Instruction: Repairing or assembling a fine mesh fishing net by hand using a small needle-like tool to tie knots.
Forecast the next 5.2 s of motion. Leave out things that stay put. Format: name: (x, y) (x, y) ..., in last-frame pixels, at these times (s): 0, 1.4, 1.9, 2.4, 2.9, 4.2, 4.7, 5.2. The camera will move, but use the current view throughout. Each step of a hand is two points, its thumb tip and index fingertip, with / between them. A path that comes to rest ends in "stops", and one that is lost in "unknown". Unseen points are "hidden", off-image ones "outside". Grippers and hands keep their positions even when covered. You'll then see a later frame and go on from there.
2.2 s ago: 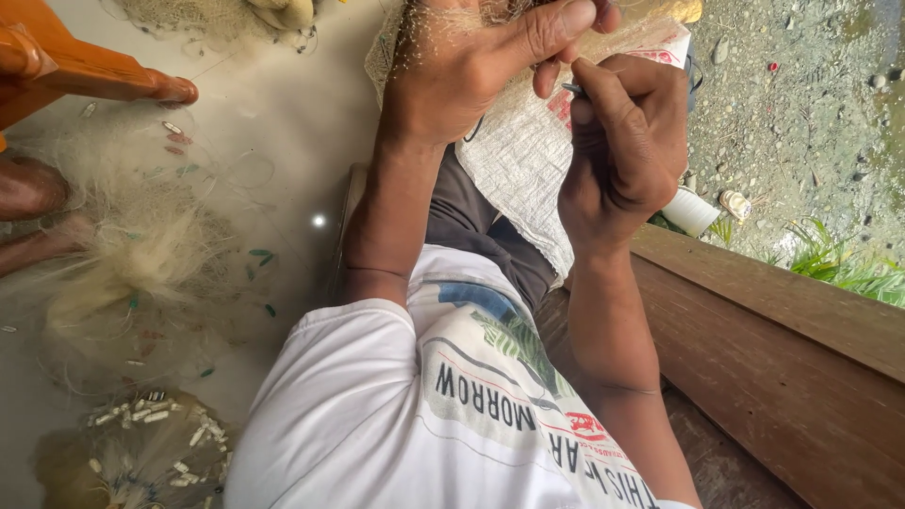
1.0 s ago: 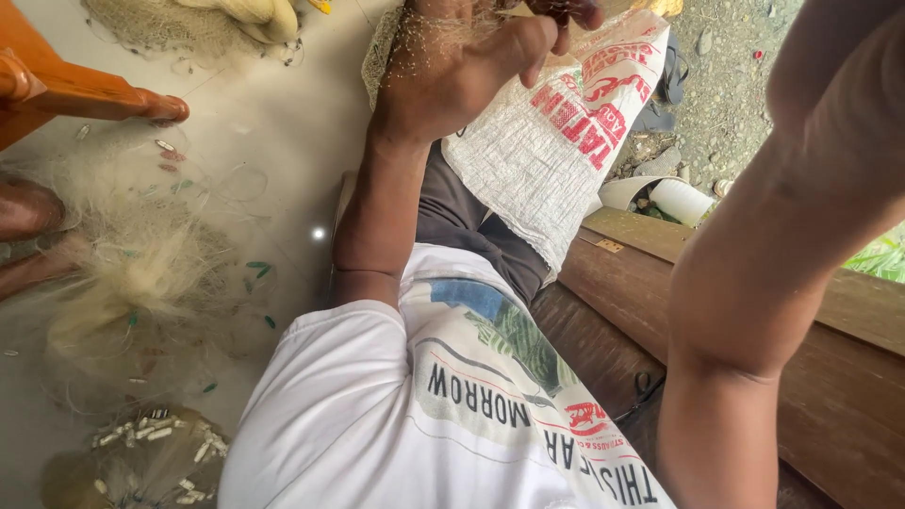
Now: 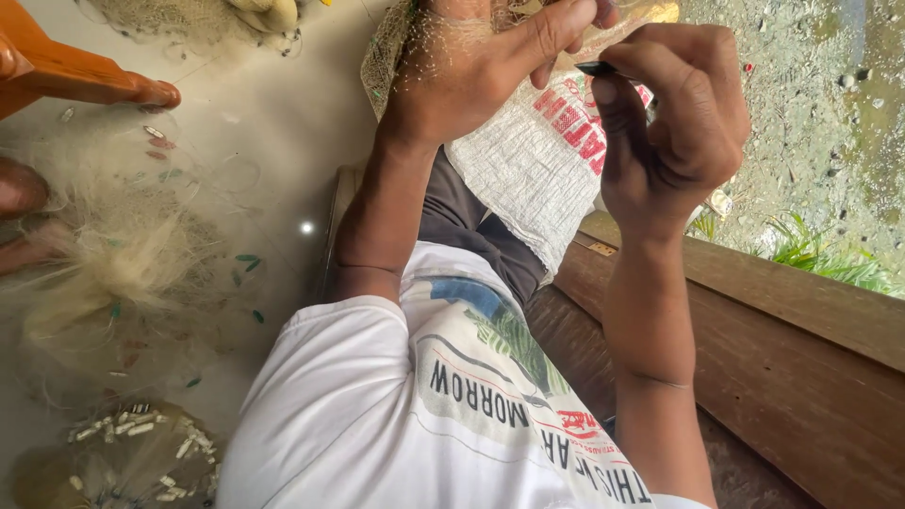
dark netting needle: (600, 68) hidden (685, 88) (700, 38) (706, 91) (713, 59) (683, 105) (647, 108)
fine mesh fishing net: (431, 40) (464, 36) (474, 35) (472, 34) (467, 36) (457, 48) (463, 48) (476, 33)
left hand: (581, 18)/(597, 15) (583, 81)/(619, 26) (575, 86)/(618, 28) (579, 84)/(608, 45) (570, 76)/(597, 33) (577, 76)/(600, 46) (578, 91)/(605, 45) (581, 90)/(600, 39)
right hand: (591, 70)/(607, 53) (863, 73)/(819, 103) (627, 96)/(626, 86) (633, 34)/(646, 39) (658, 99)/(658, 104) (672, 71)/(662, 80) (643, 110)/(633, 111) (619, 110)/(617, 81)

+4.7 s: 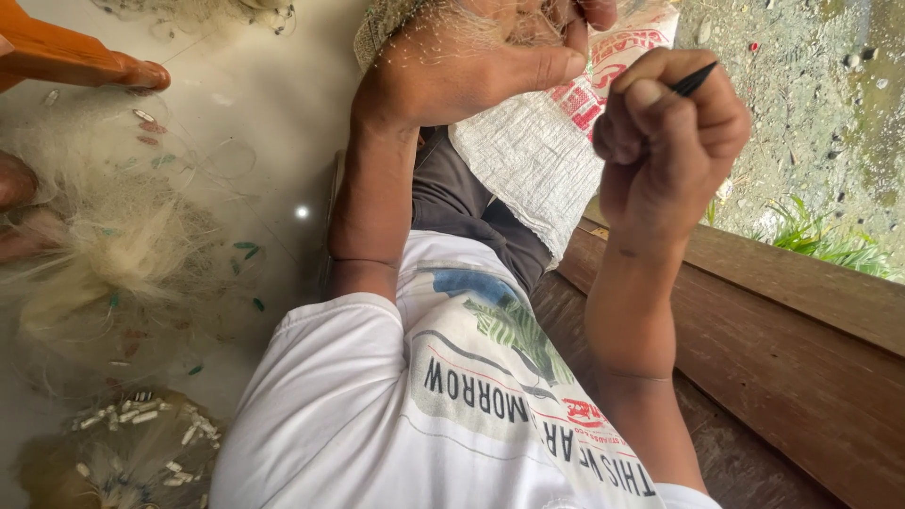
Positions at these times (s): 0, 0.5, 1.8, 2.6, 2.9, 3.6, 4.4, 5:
dark netting needle: (687, 83) (650, 87) hidden hidden (624, 79) (615, 65) (728, 151) (614, 60)
fine mesh fishing net: (455, 28) (468, 12) (515, 16) (538, 3) (512, 8) (484, 7) (491, 13) (494, 16)
left hand: (577, 71)/(604, 21) (580, 70)/(599, 14) (580, 71)/(574, 51) (590, 60)/(581, 44) (595, 53)/(577, 61) (596, 45)/(574, 74) (585, 54)/(579, 52) (568, 61)/(570, 60)
right hand: (645, 89)/(635, 90) (620, 90)/(618, 60) (528, 149)/(531, 111) (568, 192)/(560, 168) (605, 90)/(628, 44) (607, 82)/(632, 66) (725, 173)/(755, 148) (602, 59)/(619, 36)

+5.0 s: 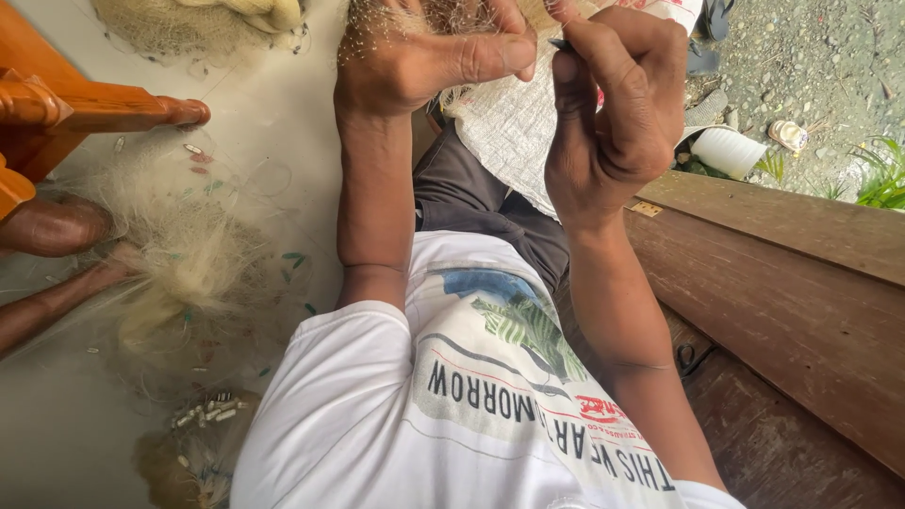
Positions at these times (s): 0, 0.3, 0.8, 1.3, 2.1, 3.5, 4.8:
dark netting needle: (564, 45) (564, 48) (566, 48) (561, 44) (556, 50) (552, 59) (688, 84)
fine mesh fishing net: (431, 20) (428, 22) (423, 24) (419, 26) (419, 26) (416, 28) (419, 36)
left hand: (519, 53)/(520, 52) (516, 64)/(514, 46) (511, 62)/(508, 50) (504, 68)/(507, 61) (505, 69)/(508, 56) (508, 66)/(506, 59) (528, 63)/(527, 24)
right hand: (556, 45)/(560, 20) (556, 51)/(562, 32) (558, 53)/(570, 33) (554, 44)/(557, 22) (547, 52)/(555, 30) (548, 60)/(552, 42) (685, 97)/(674, 62)

